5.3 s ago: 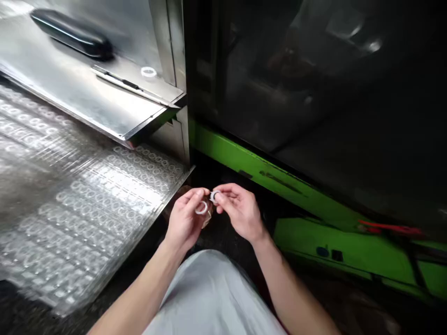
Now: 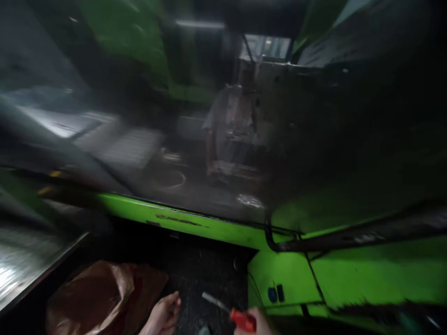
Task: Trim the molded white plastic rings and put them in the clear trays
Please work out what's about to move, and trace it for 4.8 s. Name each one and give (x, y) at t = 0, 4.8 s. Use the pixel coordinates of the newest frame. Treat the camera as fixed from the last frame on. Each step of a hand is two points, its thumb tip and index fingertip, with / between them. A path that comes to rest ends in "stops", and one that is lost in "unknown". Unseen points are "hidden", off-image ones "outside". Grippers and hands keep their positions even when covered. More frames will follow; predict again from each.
red air blow gun: (242, 319) (21, 214)
sliding machine door with black handle: (223, 130) (184, 115)
left hand: (182, 288)/(178, 304) (66, 268)/(79, 281)
right hand: (239, 316)/(239, 307) (50, 126)/(68, 176)

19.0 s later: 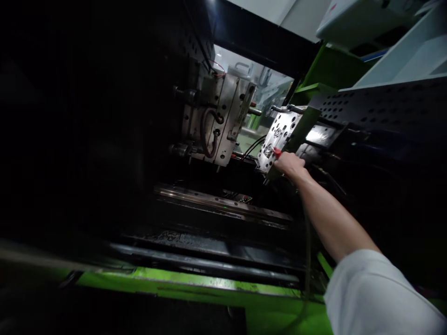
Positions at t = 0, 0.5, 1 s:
red air blow gun: (278, 154) (211, 322) (61, 285)
right hand: (275, 164)/(279, 162) outside (52, 295)/(63, 281)

